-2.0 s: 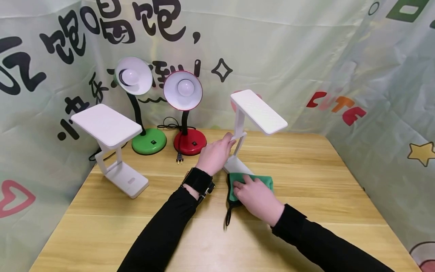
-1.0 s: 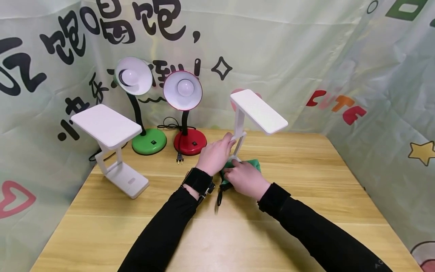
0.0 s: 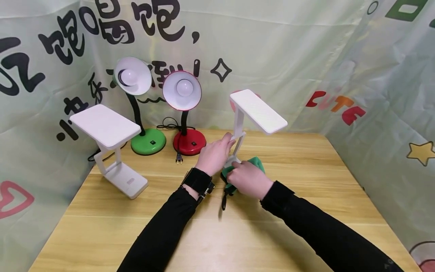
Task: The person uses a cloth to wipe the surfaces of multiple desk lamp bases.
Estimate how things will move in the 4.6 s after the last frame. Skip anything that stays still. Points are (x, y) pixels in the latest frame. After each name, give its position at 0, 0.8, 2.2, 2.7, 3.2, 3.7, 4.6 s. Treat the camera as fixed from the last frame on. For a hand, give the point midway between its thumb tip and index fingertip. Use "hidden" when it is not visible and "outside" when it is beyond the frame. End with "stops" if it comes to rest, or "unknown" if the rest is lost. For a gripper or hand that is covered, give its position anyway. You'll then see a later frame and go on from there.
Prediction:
green cleaning cloth with black trim: (241, 172) (254, 185) (249, 182) (250, 182) (238, 169) (252, 185) (239, 170)
right hand: (243, 179) (257, 194) (255, 189) (256, 189) (238, 175) (259, 193) (243, 178)

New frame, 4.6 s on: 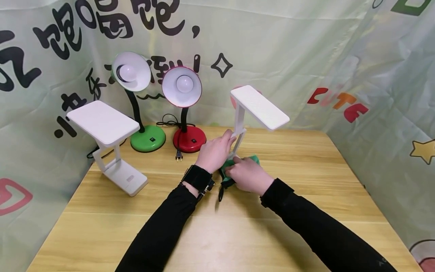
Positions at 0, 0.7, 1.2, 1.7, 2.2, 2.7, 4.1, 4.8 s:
green cleaning cloth with black trim: (239, 168) (271, 193) (274, 172) (251, 191) (266, 177) (246, 161) (250, 163) (245, 162)
white folding desk lamp: (239, 131) (240, 133) (239, 133) (235, 139) stops
right hand: (243, 176) (283, 194) (282, 166) (255, 184) (277, 168) (250, 150) (251, 155) (243, 151)

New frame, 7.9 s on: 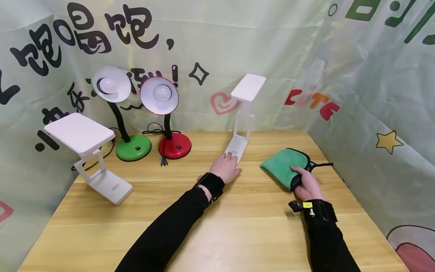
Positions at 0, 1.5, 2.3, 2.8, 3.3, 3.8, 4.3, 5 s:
green cleaning cloth with black trim: (286, 167) (286, 167) (286, 167) (286, 166) (286, 166) (286, 166) (285, 166) (244, 165)
red gooseneck desk lamp: (167, 122) (167, 122) (181, 131) (197, 140) (209, 152) (209, 153) (209, 153) (202, 154)
left hand: (246, 165) (180, 153) (202, 174) (217, 198) (224, 213) (213, 183) (218, 159) (210, 160)
right hand: (303, 164) (302, 164) (302, 164) (301, 163) (301, 163) (302, 163) (301, 162) (250, 162)

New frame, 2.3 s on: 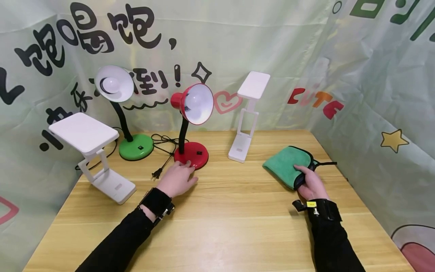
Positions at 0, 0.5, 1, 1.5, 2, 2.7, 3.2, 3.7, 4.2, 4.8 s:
green cleaning cloth with black trim: (289, 166) (289, 166) (289, 166) (289, 166) (288, 165) (247, 165) (220, 175) (220, 175) (219, 194) (211, 194)
red gooseneck desk lamp: (184, 131) (200, 140) (212, 151) (212, 153) (212, 153) (205, 154) stops
left hand: (204, 173) (220, 197) (227, 213) (216, 183) (221, 158) (213, 160) stops
right hand: (305, 163) (305, 163) (305, 163) (305, 163) (305, 162) (252, 162) (215, 180) (218, 182) (220, 206) (212, 208)

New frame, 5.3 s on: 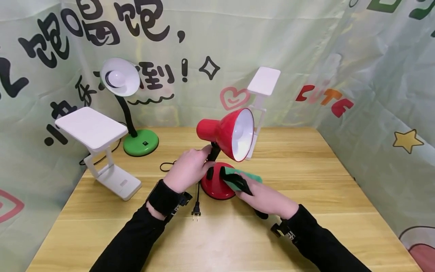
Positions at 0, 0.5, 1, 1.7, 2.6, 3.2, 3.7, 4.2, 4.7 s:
green cleaning cloth with black trim: (241, 181) (227, 170) (230, 171) (219, 191) (239, 187) (232, 169) (226, 169) (234, 183) (213, 190)
right hand: (244, 182) (221, 170) (231, 175) (220, 204) (245, 193) (229, 169) (225, 170) (236, 192) (212, 204)

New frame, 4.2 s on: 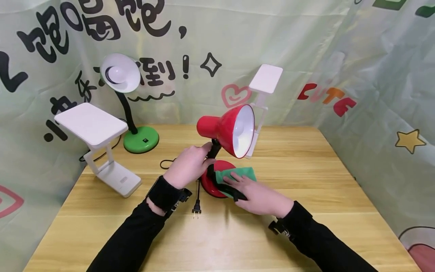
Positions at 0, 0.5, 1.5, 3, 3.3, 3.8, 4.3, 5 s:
green cleaning cloth with black trim: (235, 181) (214, 188) (243, 179) (232, 186) (218, 187) (220, 188) (239, 181) (227, 165)
right hand: (236, 190) (213, 202) (246, 181) (236, 196) (219, 199) (223, 199) (242, 182) (225, 164)

